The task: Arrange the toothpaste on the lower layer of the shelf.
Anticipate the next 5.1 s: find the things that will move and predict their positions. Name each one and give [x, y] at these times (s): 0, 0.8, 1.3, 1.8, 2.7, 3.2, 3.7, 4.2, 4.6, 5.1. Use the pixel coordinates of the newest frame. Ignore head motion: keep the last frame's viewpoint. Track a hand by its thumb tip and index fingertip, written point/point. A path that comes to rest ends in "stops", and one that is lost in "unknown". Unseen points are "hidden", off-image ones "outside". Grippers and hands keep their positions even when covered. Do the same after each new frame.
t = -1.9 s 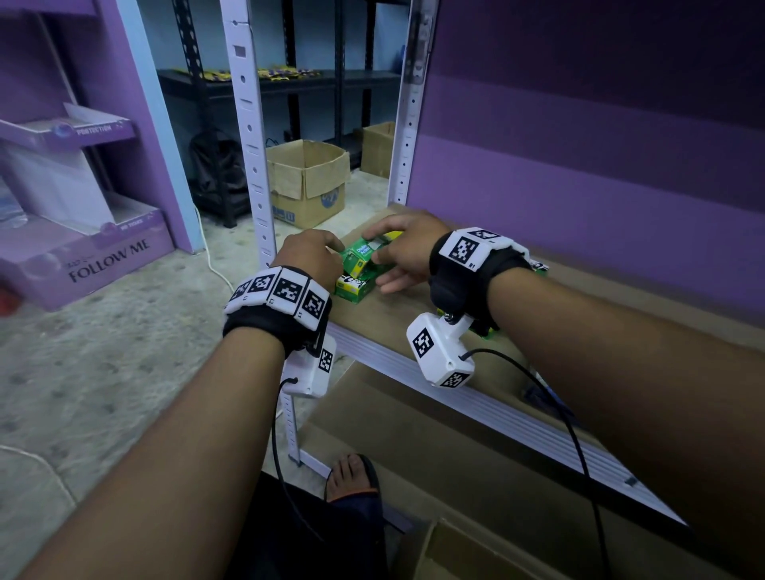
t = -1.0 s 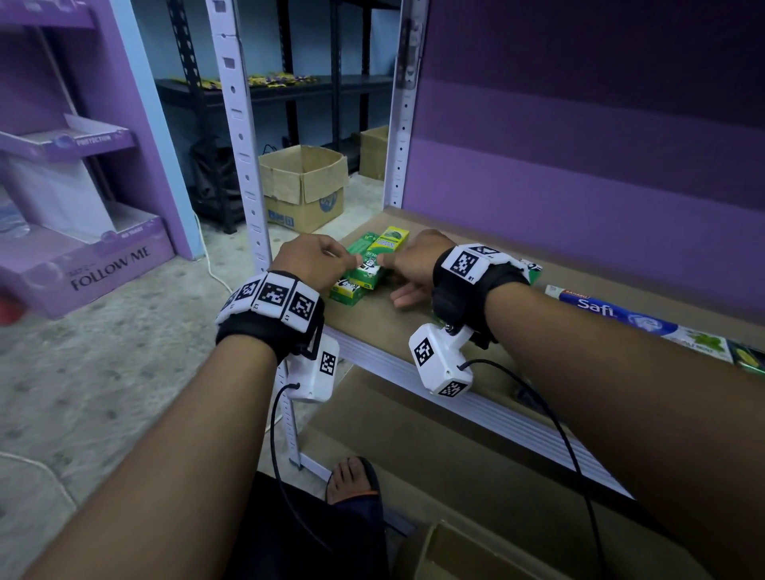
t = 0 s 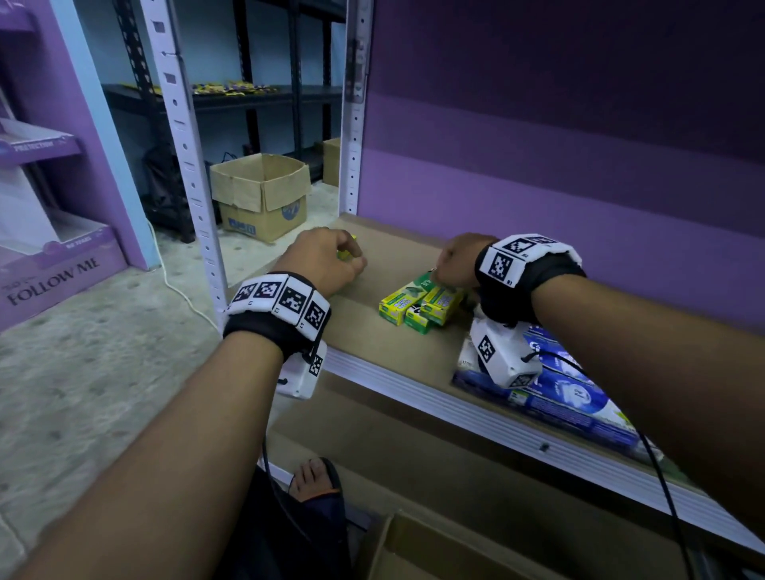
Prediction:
green Darlie toothpaste box: [442, 301] [399, 272] [324, 257] [316, 247] [326, 242] stops
green Darlie toothpaste box: [404, 298] [404, 298] [404, 298] [404, 298] [404, 298] [405, 295] [378, 302] [377, 303] [375, 304] [387, 324]
green Darlie toothpaste box: [421, 316] [421, 316] [421, 316] [421, 316] [421, 316] [431, 310] [426, 312] [427, 311] [429, 280] [438, 268]
left hand: [362, 255]/[359, 252] [304, 244]/[308, 241] [281, 251]/[289, 258] [284, 239]/[286, 245] [404, 278]/[404, 269] [393, 302]/[396, 289] [385, 312]/[365, 304] [385, 308]/[392, 293] [386, 305]/[391, 291] [369, 331]/[392, 302]
right hand: [436, 278]/[444, 276] [389, 257]/[392, 249] [315, 235]/[316, 227] [329, 244]/[315, 231] [456, 278]/[444, 269] [444, 311]/[426, 290] [435, 321]/[418, 298] [438, 321]/[415, 301] [434, 290]/[425, 266] [438, 238]/[448, 235]

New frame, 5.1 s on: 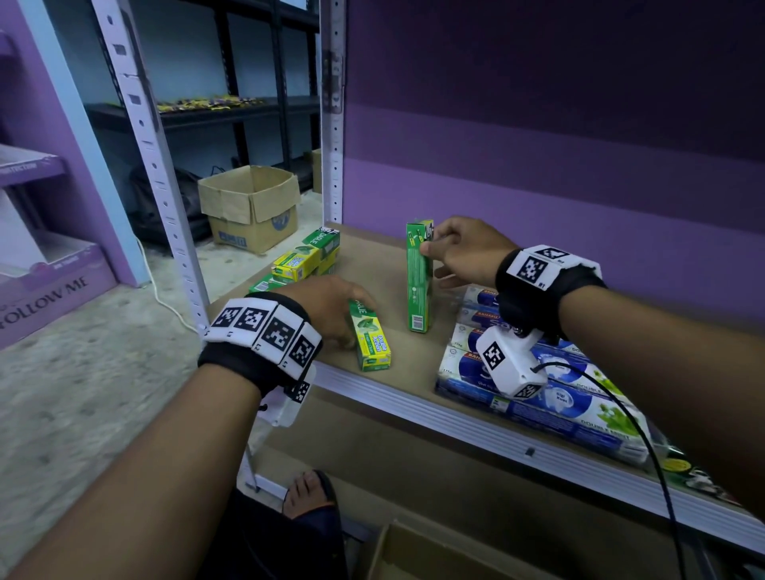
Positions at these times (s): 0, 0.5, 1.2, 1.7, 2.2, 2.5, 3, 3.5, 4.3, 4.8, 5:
green Darlie toothpaste box: [306, 254] [306, 254] [306, 254] [306, 254] [306, 254] [306, 254] [306, 254] [306, 254] [306, 254] [279, 256] [274, 260]
green Darlie toothpaste box: [368, 334] [377, 330] [371, 327] [367, 327] [367, 331] [375, 316] [395, 292] [404, 286] [392, 282] stops
green Darlie toothpaste box: [418, 275] [407, 276] [378, 304] [379, 311] [377, 309] [382, 297] [402, 279] [410, 273] [400, 269] stops
left hand: [352, 341]/[375, 310] [364, 337]/[361, 306] [337, 323]/[318, 279] [336, 324]/[338, 286] [341, 319]/[342, 286] [358, 321]/[338, 280] [368, 334]/[346, 293] [368, 332]/[350, 303] [324, 243]/[328, 234] [262, 253]/[269, 256] [259, 254]/[268, 257]
right hand: [417, 245]/[427, 241] [408, 284]/[412, 255] [381, 306]/[384, 294] [385, 301]/[383, 289] [389, 340]/[378, 302] [400, 326]/[386, 291] [416, 304]/[405, 275] [427, 298]/[417, 267] [397, 268]/[387, 244] [311, 258]/[297, 222] [309, 244]/[296, 240]

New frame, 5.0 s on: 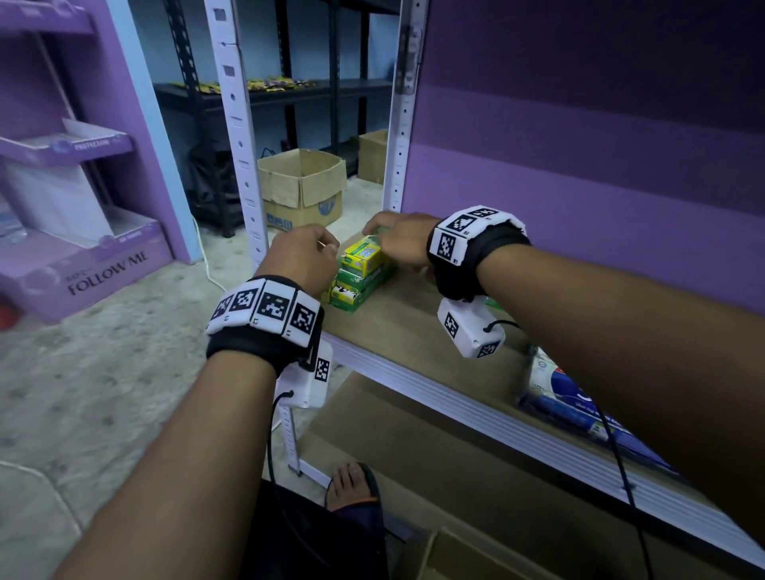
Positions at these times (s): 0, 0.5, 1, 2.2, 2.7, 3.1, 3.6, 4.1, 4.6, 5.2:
green Darlie toothpaste box: [362, 273] [373, 258] [383, 250] [396, 250] [455, 263] [459, 271] [464, 311] stops
green Darlie toothpaste box: [365, 252] [414, 258] [485, 303] [491, 302] [523, 306] stops
left hand: [330, 242]/[337, 245] [364, 252]/[354, 245] [375, 270]/[365, 245] [386, 259]/[376, 242] [418, 235]/[423, 255] [431, 230]/[413, 265] [427, 295]/[416, 287] [423, 294]/[424, 273] [430, 295]/[433, 281] [397, 257]/[406, 256]
right hand: [380, 234]/[365, 229] [405, 261]/[400, 246] [481, 311]/[458, 283] [479, 307]/[501, 287] [474, 292]/[481, 232] [482, 295]/[486, 268] [482, 335]/[486, 304] [487, 336]/[481, 290] [491, 335]/[487, 298] [468, 315]/[473, 287]

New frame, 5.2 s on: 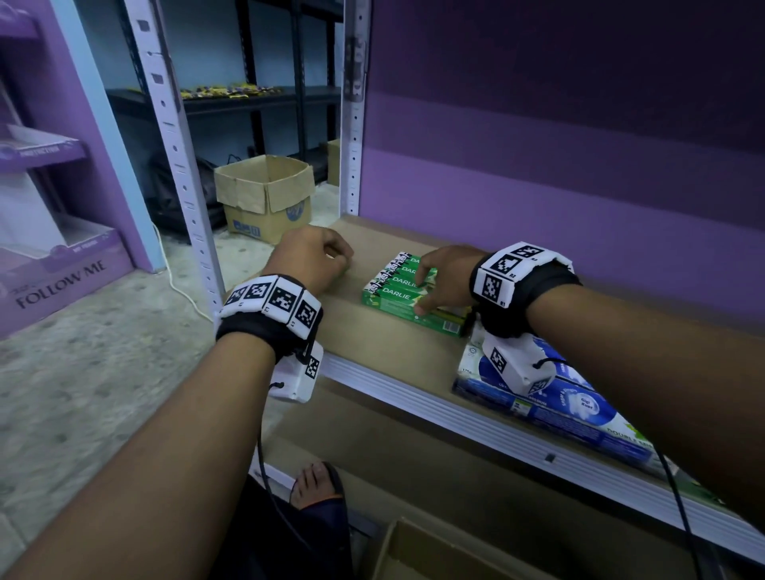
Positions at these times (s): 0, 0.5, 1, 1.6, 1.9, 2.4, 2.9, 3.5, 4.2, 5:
green Darlie toothpaste box: [323, 266] [323, 266] [300, 281] [317, 319] [311, 282] [379, 296] [393, 318] [389, 318] [405, 329] [405, 329]
green Darlie toothpaste box: [302, 262] [302, 262] [294, 259] [298, 262] [299, 260] [309, 264] [309, 266] [312, 267] [396, 243] [404, 281]
left hand: [343, 256]/[352, 255] [288, 264]/[294, 259] [277, 264]/[284, 257] [279, 266]/[285, 257] [282, 273]/[287, 256] [294, 270]/[295, 258] [294, 269]/[295, 258] [296, 269]/[298, 259] [365, 276]/[364, 245] [397, 239]/[398, 228]
right hand: [412, 309]/[418, 283] [341, 294]/[345, 267] [332, 302]/[310, 272] [337, 326]/[313, 306] [332, 299]/[325, 267] [363, 282]/[377, 256] [379, 317]/[379, 294] [374, 313]/[378, 299] [419, 214]/[425, 236] [412, 244]/[410, 230]

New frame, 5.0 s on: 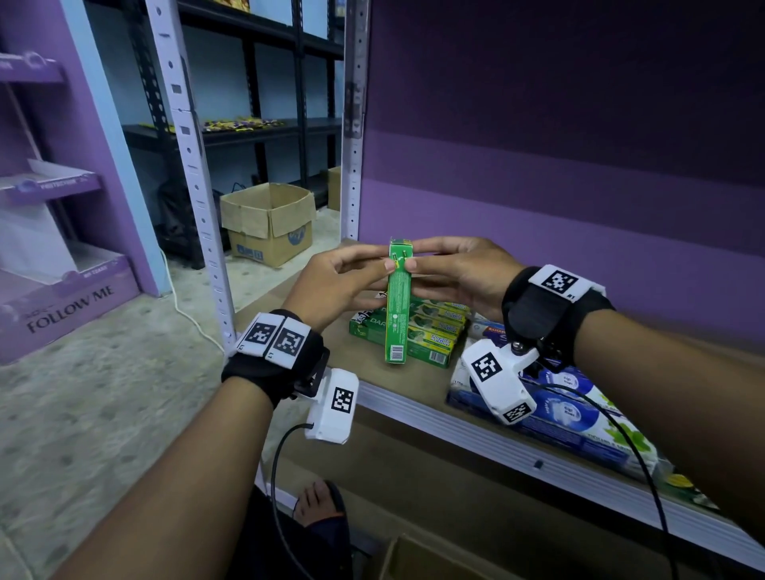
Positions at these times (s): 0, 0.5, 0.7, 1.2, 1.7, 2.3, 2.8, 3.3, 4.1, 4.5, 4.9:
green Darlie toothpaste box: [398, 300] [388, 319] [390, 342] [388, 362] [389, 365] [391, 366] stops
left hand: [392, 263]/[392, 253] [362, 286]/[362, 265] [348, 318]/[350, 298] [344, 347]/[347, 330] [345, 351]/[348, 336] [348, 351]/[346, 335] [350, 350]/[349, 339] [351, 348]/[349, 334] [510, 370]/[491, 347] [613, 404]/[588, 379] [601, 389]/[582, 376]
right hand: [406, 267]/[404, 254] [390, 338]/[398, 315] [387, 356]/[397, 332] [378, 353]/[400, 351] [436, 301]/[430, 277] [438, 303]/[427, 282] [439, 308]/[423, 289] [449, 314]/[436, 310] [637, 384]/[601, 362] [744, 436]/[697, 413] [675, 415]/[646, 401]

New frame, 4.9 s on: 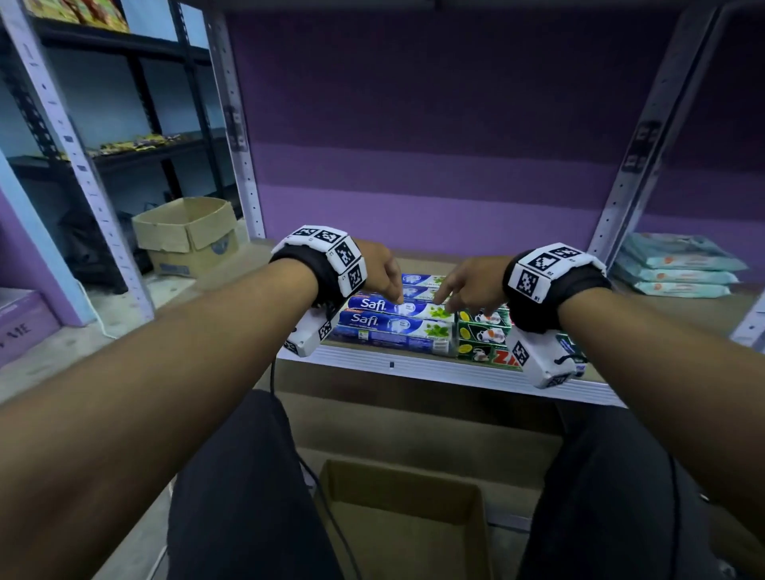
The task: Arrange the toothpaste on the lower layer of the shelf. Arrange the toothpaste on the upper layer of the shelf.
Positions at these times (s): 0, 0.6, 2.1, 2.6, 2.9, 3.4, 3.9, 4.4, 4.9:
left hand: [404, 301]/[398, 297] [407, 296]/[396, 308] [412, 133]/[405, 172] outside outside outside outside outside outside
right hand: [444, 307]/[435, 304] [428, 303]/[425, 304] [478, 147]/[469, 168] outside outside outside outside outside outside

